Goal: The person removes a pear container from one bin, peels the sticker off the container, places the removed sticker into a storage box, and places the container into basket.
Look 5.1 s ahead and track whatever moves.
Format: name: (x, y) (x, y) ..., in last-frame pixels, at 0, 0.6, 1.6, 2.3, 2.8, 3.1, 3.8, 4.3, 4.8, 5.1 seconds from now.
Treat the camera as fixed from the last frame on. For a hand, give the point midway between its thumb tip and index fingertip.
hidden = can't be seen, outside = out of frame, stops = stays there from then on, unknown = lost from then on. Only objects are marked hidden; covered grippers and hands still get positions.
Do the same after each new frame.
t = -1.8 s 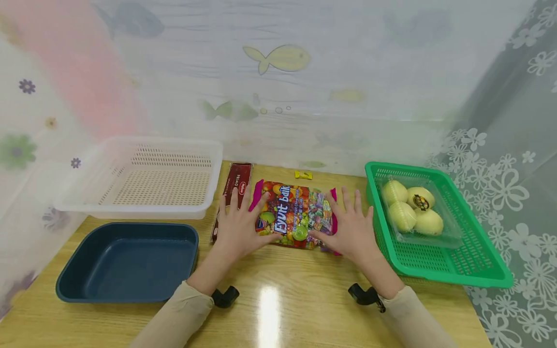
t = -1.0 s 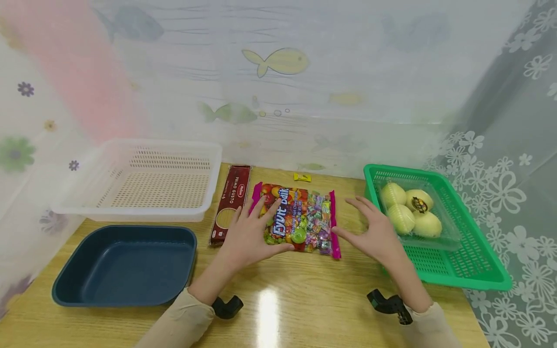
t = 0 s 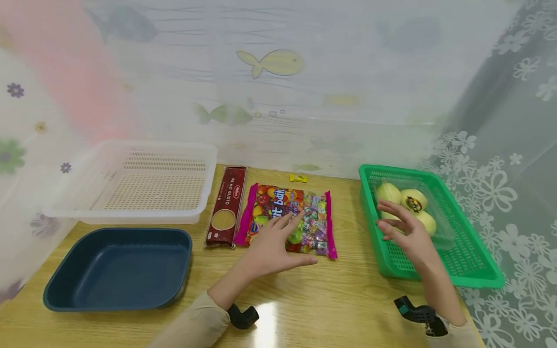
left hand: (308, 232) (334, 242) (369, 244) (389, 236) (389, 242) stops
right hand: (377, 211) (402, 219) (441, 222) (456, 220) (457, 215) (459, 216) (447, 223) (439, 224) stops

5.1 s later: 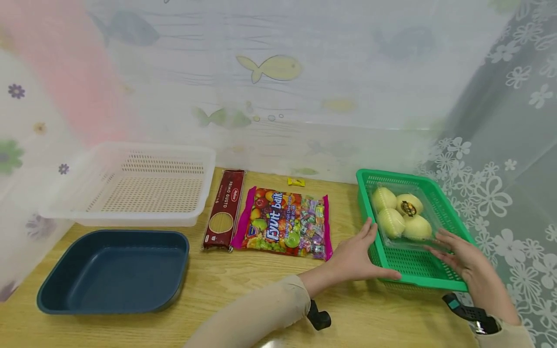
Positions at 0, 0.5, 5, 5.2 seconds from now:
clear plastic container of pears: (406, 216) (406, 217) (392, 231) (389, 229)
black and gold sticker: (409, 208) (409, 208) (400, 212) (395, 210)
left hand: (385, 246) (385, 246) (349, 206) (345, 206)

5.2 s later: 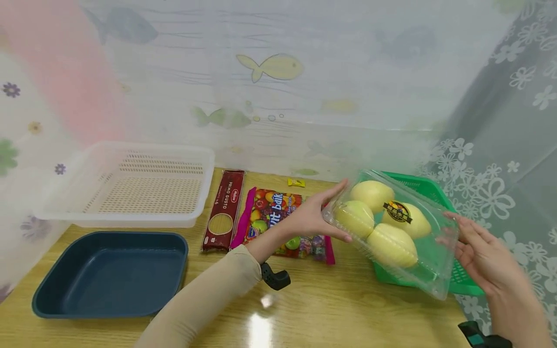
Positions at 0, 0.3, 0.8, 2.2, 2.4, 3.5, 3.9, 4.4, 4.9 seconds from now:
clear plastic container of pears: (393, 231) (383, 217) (383, 209) (358, 209) (347, 216) (307, 255) (299, 268) (294, 276) (291, 279)
black and gold sticker: (398, 212) (387, 198) (387, 193) (359, 194) (351, 201) (308, 241) (301, 255) (297, 265) (293, 266)
left hand: (347, 207) (340, 202) (336, 200) (310, 208) (302, 215) (263, 260) (257, 274) (254, 283) (251, 284)
right hand: (449, 219) (442, 217) (444, 217) (408, 224) (400, 228) (354, 267) (345, 280) (338, 289) (333, 290)

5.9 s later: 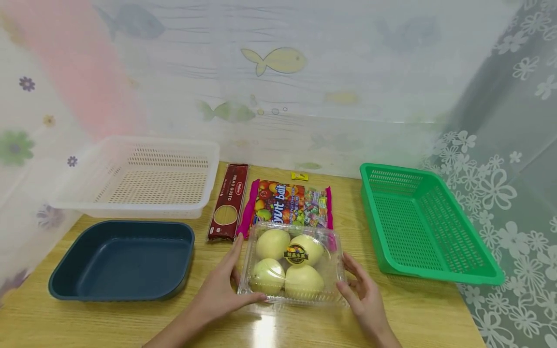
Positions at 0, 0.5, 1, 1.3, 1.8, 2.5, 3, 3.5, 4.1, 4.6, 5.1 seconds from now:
left hand: (252, 263) (260, 255) (265, 257) stops
right hand: (337, 266) (333, 245) (309, 239) (305, 247) (300, 256) (302, 259) (302, 259) (302, 260) (306, 260) (303, 258) (301, 262)

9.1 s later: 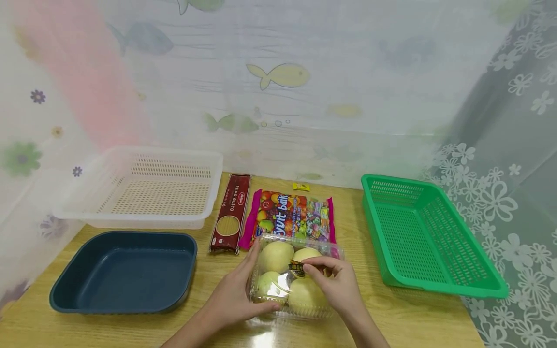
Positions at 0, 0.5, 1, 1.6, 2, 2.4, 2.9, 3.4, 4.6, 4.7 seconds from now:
black and gold sticker: (297, 268) (297, 268) (296, 270) (300, 264) (300, 256) (297, 250) (292, 240) (283, 230) (252, 206) (248, 205)
left hand: (268, 269) (268, 269) (268, 270) (268, 269) (266, 268) (251, 259) (191, 242) (113, 243) (78, 280) (78, 280)
right hand: (299, 266) (299, 266) (300, 267) (306, 261) (306, 257) (303, 252) (297, 242) (289, 232) (258, 208) (254, 207)

